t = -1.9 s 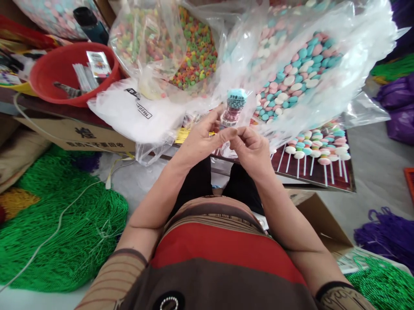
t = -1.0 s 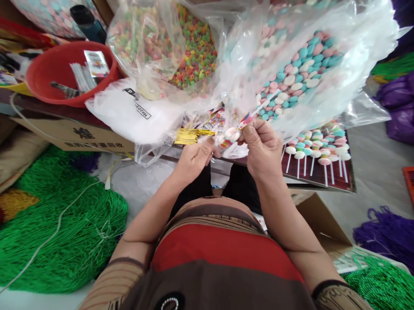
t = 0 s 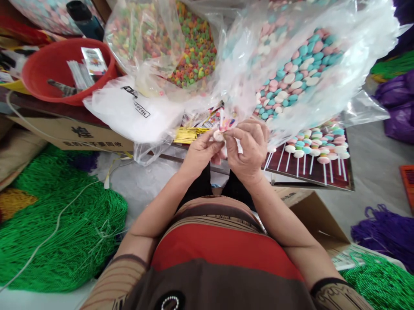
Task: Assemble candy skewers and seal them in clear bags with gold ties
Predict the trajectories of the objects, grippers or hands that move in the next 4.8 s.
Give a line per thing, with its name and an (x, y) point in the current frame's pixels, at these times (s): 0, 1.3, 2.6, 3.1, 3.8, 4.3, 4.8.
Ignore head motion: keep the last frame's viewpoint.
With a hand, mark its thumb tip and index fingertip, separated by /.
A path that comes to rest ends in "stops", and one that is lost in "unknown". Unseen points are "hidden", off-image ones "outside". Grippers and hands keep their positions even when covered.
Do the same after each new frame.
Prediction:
bagged marshmallow skewer: (219, 140) (314, 240) hidden hidden hidden hidden hidden
clear printed candy bag: hidden hidden (217, 123) (247, 129) (245, 143) (253, 149) (269, 157)
left hand: (227, 141)/(224, 136) (224, 159)/(235, 162) (212, 115)/(213, 118) (232, 142)/(233, 134) (238, 144)/(226, 150) (249, 151)/(239, 151) unknown
right hand: (222, 133)/(222, 136) (319, 208)/(319, 210) (253, 144)/(245, 145) (250, 133)/(250, 139) (254, 139)/(254, 152) (268, 143)/(261, 159) (280, 147)/(274, 169)

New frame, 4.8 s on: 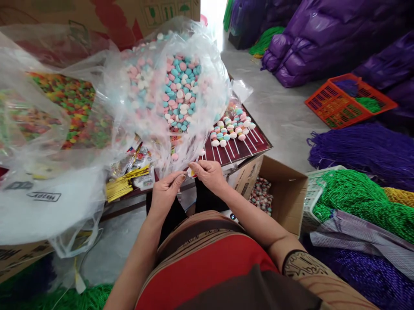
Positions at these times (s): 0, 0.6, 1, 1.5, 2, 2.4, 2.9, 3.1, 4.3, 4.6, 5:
blue, pink and white candy skewer: hidden hidden (243, 120) (238, 122) (197, 169) (197, 168) (196, 181) (194, 189) (155, 179) (160, 173) (150, 181)
clear printed candy bag: (188, 172) (178, 164) (178, 168) (170, 170) (169, 173) (170, 173) (176, 194) (178, 201) (89, 155) (113, 145) (113, 172)
right hand: (187, 162)/(202, 176) (233, 132)/(230, 137) (250, 132)/(249, 134) (243, 141)/(241, 142) (214, 174)/(213, 177) (219, 167)/(216, 168) (219, 169)/(219, 171) (215, 171)/(216, 175) (180, 190)/(178, 190) (176, 189)/(182, 192) (175, 190)/(176, 190)

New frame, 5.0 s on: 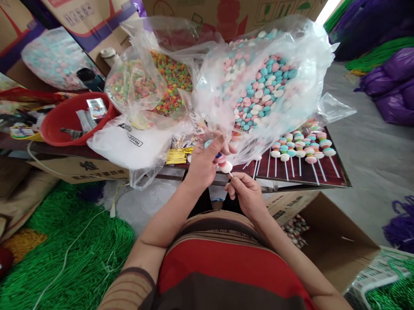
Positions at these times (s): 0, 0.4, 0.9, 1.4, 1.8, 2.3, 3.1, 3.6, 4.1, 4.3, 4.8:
blue, pink and white candy skewer: (220, 158) (219, 159) (218, 159) (220, 160) (217, 163) (210, 154) (201, 159) (202, 160) (207, 156) (208, 159) (207, 166)
clear printed candy bag: (207, 138) (187, 127) (191, 127) (199, 127) (189, 132) (184, 126) (178, 139) (180, 139) (183, 133) (189, 133) (186, 136)
left hand: (226, 135)/(223, 143) (208, 147)/(220, 136) (222, 141)/(220, 142) (229, 153)/(229, 153) (209, 136)/(212, 128) (220, 140)/(216, 140) (167, 126)/(180, 122) (173, 125)/(187, 118) (205, 136)/(212, 138) (204, 144)/(210, 136) (176, 126)/(180, 118)
right hand: (233, 177)/(229, 177) (232, 176)/(227, 180) (228, 176)/(228, 176) (226, 178)/(225, 178) (227, 178)/(225, 179) (225, 178)/(221, 177) (222, 183)/(220, 181) (226, 181)/(222, 189) (225, 178)/(222, 181) (225, 179)/(222, 187) (227, 182)/(224, 189)

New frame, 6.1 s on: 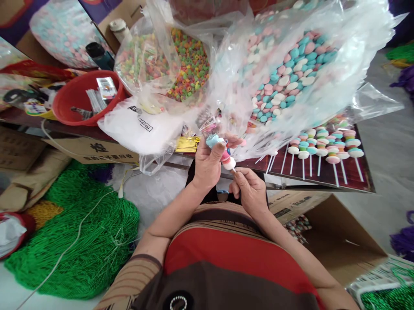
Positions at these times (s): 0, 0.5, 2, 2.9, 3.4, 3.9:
blue, pink and white candy skewer: (223, 153) (226, 149) (217, 129) (218, 128) (224, 138) (257, 161)
clear printed candy bag: (210, 129) (205, 124) (217, 129) (219, 130) (224, 138) (257, 161)
left hand: (223, 140)/(222, 127) (231, 138)/(232, 142) (230, 138)/(238, 139) (214, 136)/(224, 135) (236, 153)/(229, 165) (259, 181)/(252, 185)
right hand: (236, 172)/(231, 174) (238, 167)/(235, 166) (233, 164)/(227, 171) (234, 164)/(227, 172) (230, 172)/(228, 182) (250, 159)/(249, 163)

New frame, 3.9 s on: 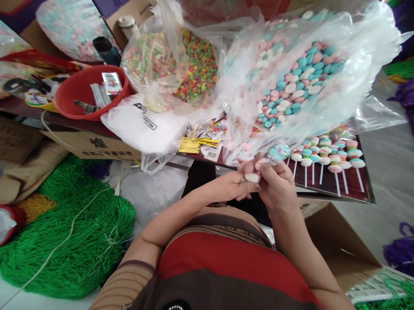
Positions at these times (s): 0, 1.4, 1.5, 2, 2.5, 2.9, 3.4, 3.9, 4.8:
blue, pink and white candy skewer: (264, 166) (177, 125) (176, 124) (202, 127) (214, 130) (226, 140) (233, 144) (233, 134) (240, 150)
clear printed candy bag: (264, 166) (177, 125) (176, 124) (202, 127) (214, 130) (226, 139) (234, 143) (234, 132) (242, 150)
gold twist tie: hidden (208, 141) (208, 141) (207, 141) (212, 146) (215, 154) (221, 160) (221, 148) (220, 155)
left hand: (264, 186)/(256, 190) (180, 130)/(187, 142) (180, 130)/(187, 142) (205, 138)/(203, 147) unknown
right hand: (257, 164)/(255, 168) (214, 142)/(213, 146) (215, 142)/(214, 144) (213, 144)/(213, 146) (215, 148)/(215, 150) (214, 154)/(220, 156) (220, 158)/(221, 158) (217, 147)/(221, 152) (218, 157)/(223, 154)

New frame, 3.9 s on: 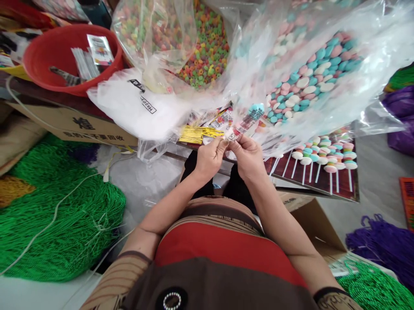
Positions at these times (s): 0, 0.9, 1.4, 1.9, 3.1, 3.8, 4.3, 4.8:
blue, pink and white candy skewer: (244, 126) (250, 144) (250, 140) (227, 162) (318, 231) hidden hidden hidden
clear printed candy bag: (245, 124) (252, 144) (249, 143) (226, 168) (318, 235) hidden hidden hidden
gold twist tie: (228, 140) (227, 148) (258, 118) (234, 143) (316, 221) hidden hidden hidden
left hand: (229, 140)/(223, 151) (229, 147)/(233, 148) (211, 132)/(223, 155) unknown
right hand: (226, 139)/(227, 144) (227, 150)/(230, 148) (258, 119)/(252, 124) (239, 142)/(231, 146) (318, 220)/(316, 221) (273, 187)/(266, 185) (260, 179)/(252, 177) (234, 141)/(225, 132)

